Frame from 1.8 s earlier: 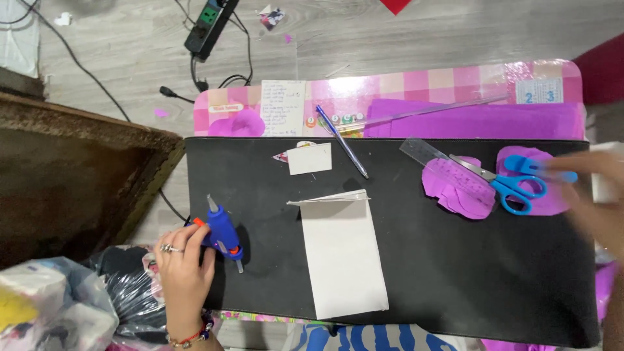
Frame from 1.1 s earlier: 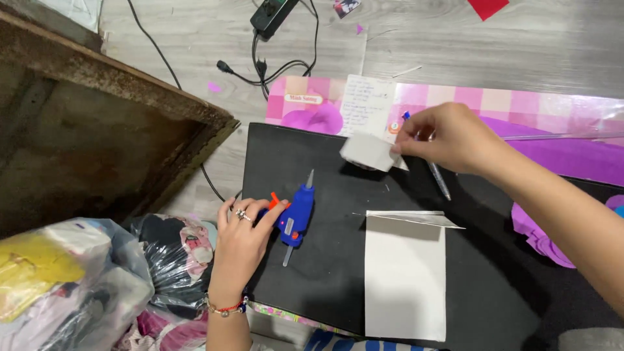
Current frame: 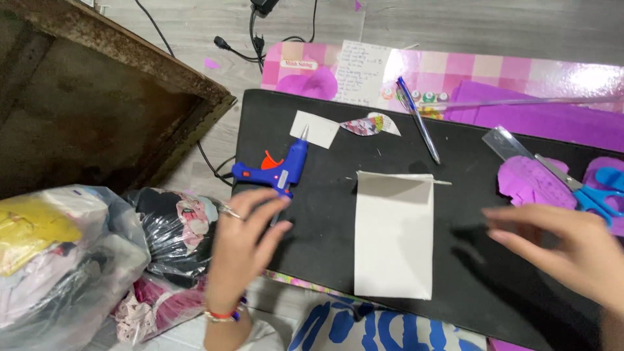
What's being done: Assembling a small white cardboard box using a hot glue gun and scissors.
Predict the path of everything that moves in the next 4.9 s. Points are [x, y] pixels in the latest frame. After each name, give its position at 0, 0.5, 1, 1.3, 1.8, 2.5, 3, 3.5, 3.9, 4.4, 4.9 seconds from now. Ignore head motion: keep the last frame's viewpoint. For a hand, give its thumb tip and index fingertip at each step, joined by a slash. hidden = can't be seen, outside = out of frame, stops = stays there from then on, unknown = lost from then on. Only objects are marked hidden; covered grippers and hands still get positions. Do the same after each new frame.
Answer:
folded white cardboard box piece: [394, 236] [393, 234] [393, 236] [394, 237] [392, 234] [393, 236] [395, 241] [395, 242] [395, 235] [405, 257] [441, 241]
left hand: [290, 221]/[293, 202] [407, 293]/[412, 255] [402, 293]/[407, 254] [400, 288]/[404, 255] [358, 188]/[355, 177] [358, 181]/[361, 180] [359, 183]/[364, 183] [359, 184]/[363, 183] [369, 185]/[370, 179] [355, 217]/[358, 219] [391, 297]/[388, 245]
right hand: [494, 240]/[486, 215] [387, 192]/[383, 175] [384, 178]/[382, 184] [382, 178]/[381, 184] [378, 173]/[380, 179] [381, 169]/[381, 176] [383, 177]/[387, 184] [382, 226]/[374, 197] [387, 304]/[371, 282] [441, 246]/[431, 231] [447, 212]/[438, 197]

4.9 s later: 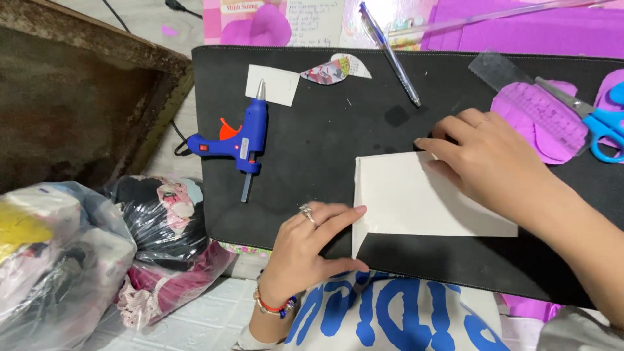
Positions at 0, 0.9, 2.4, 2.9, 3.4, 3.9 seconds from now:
folded white cardboard box piece: [429, 195] [436, 186] [479, 184] [468, 183] [452, 182] [443, 173]
left hand: [370, 264]/[361, 207] [373, 266]/[376, 198] [203, 224]/[175, 196] [228, 244]/[201, 241] [350, 266]/[331, 241] [355, 232]/[351, 206]
right hand: [432, 160]/[421, 145] [384, 224]/[360, 225] [467, 210]/[457, 215] [446, 211]/[439, 213] [401, 204]/[398, 204] [380, 198]/[379, 197]

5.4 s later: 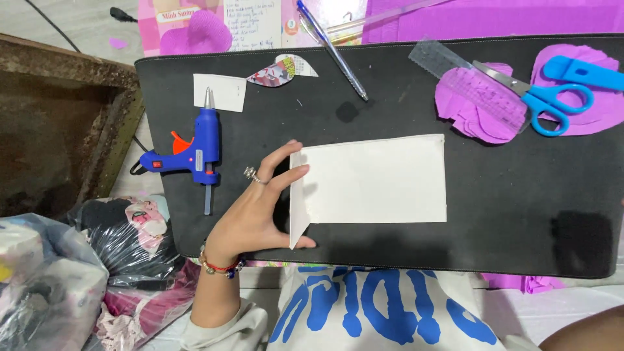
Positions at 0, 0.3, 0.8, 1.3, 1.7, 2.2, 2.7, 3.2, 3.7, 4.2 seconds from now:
folded white cardboard box piece: [371, 182] [370, 179] [369, 182] [331, 183] [328, 175] stops
blue-handled scissors: [528, 94] [528, 94] [528, 94] [528, 94] [529, 96] [553, 131] [380, 176] [358, 171] [367, 174] [382, 151]
clear plastic ruler: [469, 86] [469, 86] [469, 86] [469, 86] [469, 86] [478, 102] [430, 114] [429, 110] [434, 113] [436, 116]
left hand: [317, 249]/[308, 169] [394, 331]/[411, 278] [397, 248]/[403, 195] [398, 219]/[403, 140] [398, 232]/[395, 166] [384, 241]/[380, 197] [376, 239]/[368, 200] [365, 212]/[363, 193] [367, 209]/[368, 194] [379, 188]/[394, 191]

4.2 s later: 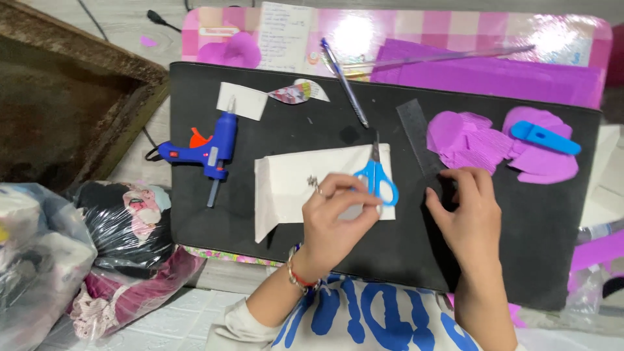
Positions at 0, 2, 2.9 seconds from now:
blue-handled scissors: [374, 168] [389, 111] [389, 111]
clear plastic ruler: [421, 148] hidden [416, 162]
large white cardboard sheet: hidden [480, 160] [110, 160]
left hand: [367, 199]/[380, 202] [437, 300]/[423, 250] [196, 239]/[216, 274]
right hand: [434, 191]/[445, 176] [543, 253]/[514, 271] [456, 209]/[442, 203]

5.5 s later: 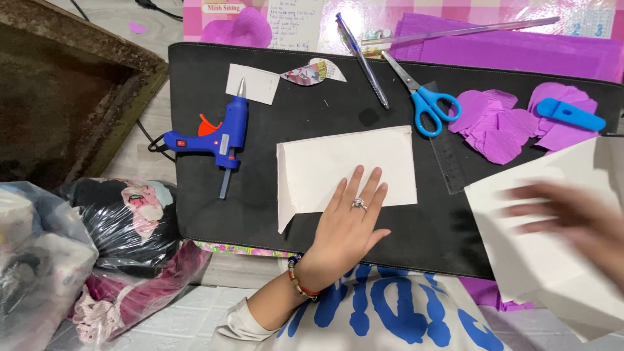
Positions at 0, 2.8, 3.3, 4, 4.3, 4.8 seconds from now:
folded white cardboard box piece: [347, 172] [347, 172] [347, 172] [341, 171] [335, 170] [327, 172]
large white cardboard sheet: [556, 234] hidden [615, 202] hidden hidden hidden
left hand: [388, 232]/[386, 186] [386, 216]/[385, 188] [381, 218]/[384, 179] [376, 218]/[374, 179] [373, 216]/[369, 181] [377, 218]/[372, 187]

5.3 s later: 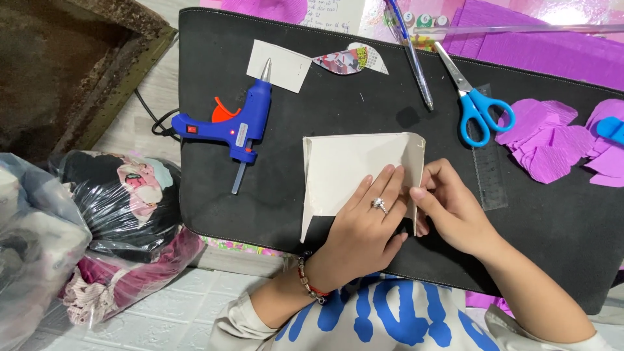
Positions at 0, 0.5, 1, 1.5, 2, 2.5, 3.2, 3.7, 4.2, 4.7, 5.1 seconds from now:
folded white cardboard box piece: [362, 177] [365, 178] [363, 177] [364, 178] [367, 175] [364, 175] [360, 174] [354, 178] [367, 194] [368, 197] [365, 188]
left hand: [406, 232]/[406, 199] [405, 235]/[410, 193] [402, 213]/[405, 189] [403, 210]/[407, 182] [388, 208]/[403, 189] [397, 223]/[402, 189] [385, 230]/[386, 216] [357, 240]/[360, 229] [334, 236]/[336, 238] [331, 231]/[334, 237] [337, 233]/[331, 232]
right hand: [419, 192]/[416, 190] [427, 187]/[421, 184] [423, 201]/[417, 189] [426, 207]/[430, 164] [415, 220]/[415, 194] [414, 225]/[423, 159] [426, 171]/[419, 161] [418, 205]/[406, 195] [412, 236]/[402, 229] [408, 229]/[401, 224] [406, 231]/[400, 225]

